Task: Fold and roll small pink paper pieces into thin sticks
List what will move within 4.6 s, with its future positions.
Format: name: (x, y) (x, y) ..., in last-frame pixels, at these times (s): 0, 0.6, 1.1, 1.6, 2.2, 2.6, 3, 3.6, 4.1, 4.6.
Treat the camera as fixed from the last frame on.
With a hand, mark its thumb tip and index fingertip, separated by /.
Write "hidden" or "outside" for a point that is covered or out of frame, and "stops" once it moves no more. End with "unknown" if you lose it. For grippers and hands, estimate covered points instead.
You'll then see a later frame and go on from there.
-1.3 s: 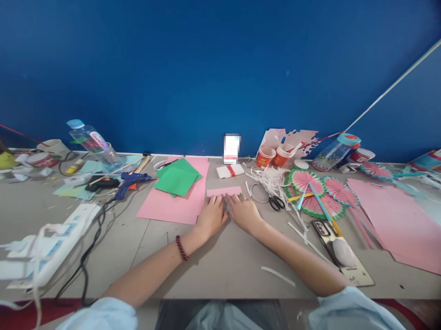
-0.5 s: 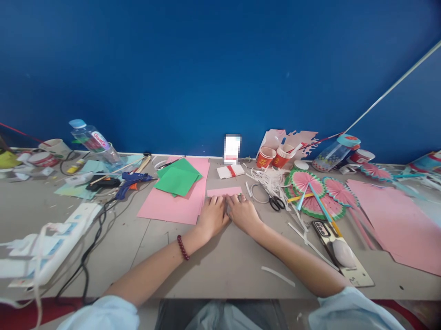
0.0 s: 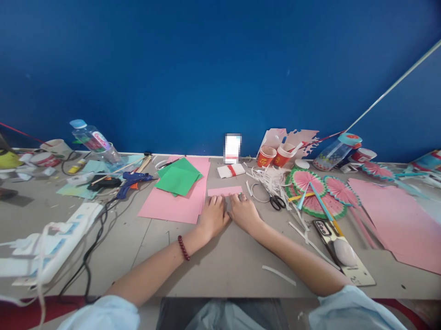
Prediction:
left hand: (227, 211)/(225, 198) (225, 211)/(223, 200) (223, 209)/(223, 207) (216, 203)/(218, 204) (217, 202)/(218, 205) (216, 199)/(219, 198) (216, 199)/(218, 201) (225, 199)/(227, 196) (221, 196)/(227, 192) (216, 193)/(223, 191)
right hand: (231, 209)/(230, 196) (232, 209)/(231, 196) (233, 207)/(233, 200) (239, 202)/(235, 199) (238, 202)/(234, 198) (238, 200)/(235, 198) (235, 196)/(235, 198) (232, 195)/(230, 197) (230, 197)/(225, 195) (243, 188)/(238, 182)

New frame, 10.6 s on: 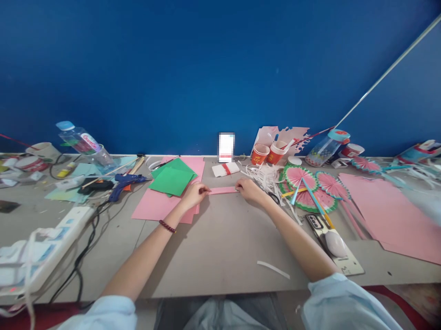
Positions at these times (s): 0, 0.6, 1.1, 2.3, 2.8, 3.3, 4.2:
left hand: (208, 192)/(210, 192) (208, 191)/(211, 192) (207, 194)/(212, 195) (218, 208)/(216, 195) (217, 209)/(218, 201) (221, 209)/(223, 196) (215, 200)/(217, 199)
right hand: (240, 188)/(236, 191) (239, 188)/(236, 190) (237, 189)/(235, 190) (233, 203)/(229, 193) (230, 205)/(228, 196) (228, 208)/(224, 193) (232, 203)/(229, 195)

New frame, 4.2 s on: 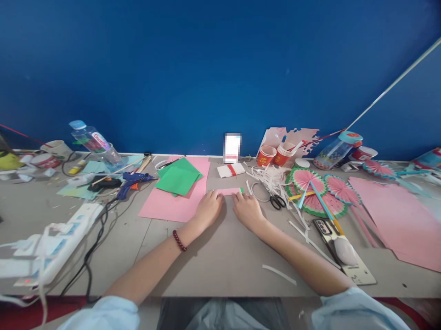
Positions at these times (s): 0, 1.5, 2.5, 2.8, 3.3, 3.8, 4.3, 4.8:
folded pink paper strip with green ends: (226, 191) (234, 185) (230, 187) (229, 188) stops
left hand: (220, 201)/(222, 200) (227, 201)/(225, 196) (217, 193)/(222, 190) (215, 192)/(219, 193) (215, 194)/(219, 195) (214, 191)/(219, 192) stops
right hand: (237, 204)/(234, 196) (228, 196)/(226, 197) (245, 186)/(242, 187) (244, 188)/(243, 191) (242, 192)/(237, 190) stops

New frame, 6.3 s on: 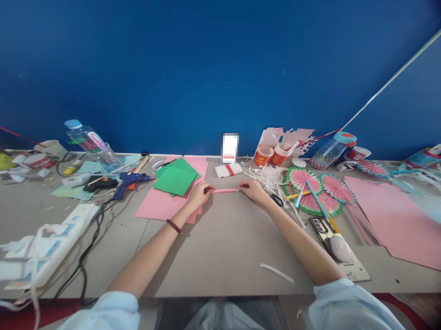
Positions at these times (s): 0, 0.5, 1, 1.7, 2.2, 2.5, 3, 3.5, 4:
left hand: (212, 190)/(215, 191) (214, 190)/(214, 190) (213, 190)/(215, 190) (213, 191)/(215, 191) (212, 190)/(216, 193) (213, 192)/(216, 193) (211, 195)/(213, 195) (221, 206)/(220, 194) (223, 207)/(223, 191)
right hand: (240, 188)/(237, 190) (240, 188)/(237, 190) (240, 188)/(237, 189) (240, 189)/(237, 190) (241, 189)/(236, 190) (240, 191)/(236, 192) (239, 197)/(237, 197) (232, 206)/(229, 191) (229, 206)/(226, 190)

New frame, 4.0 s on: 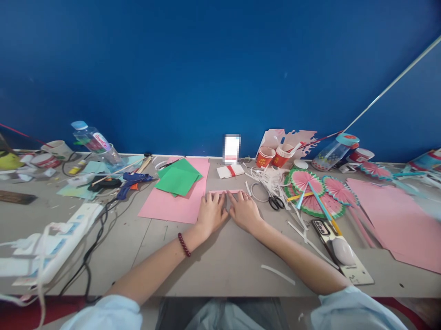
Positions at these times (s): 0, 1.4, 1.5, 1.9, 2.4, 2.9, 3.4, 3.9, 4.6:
left hand: (225, 208)/(225, 192) (214, 195)/(217, 195) (214, 194)/(217, 195) (217, 192)/(221, 189) (226, 198)/(225, 191) (216, 192)/(221, 191) (215, 192)/(219, 192) (213, 194)/(216, 197) (209, 195)/(220, 194)
right hand: (231, 207)/(228, 191) (238, 196)/(234, 193) (238, 195)/(236, 195) (237, 194)/(233, 194) (230, 199)/(222, 194) (243, 190)/(235, 181) (242, 188)/(240, 191) (242, 191)/(240, 195) (242, 190)/(237, 192)

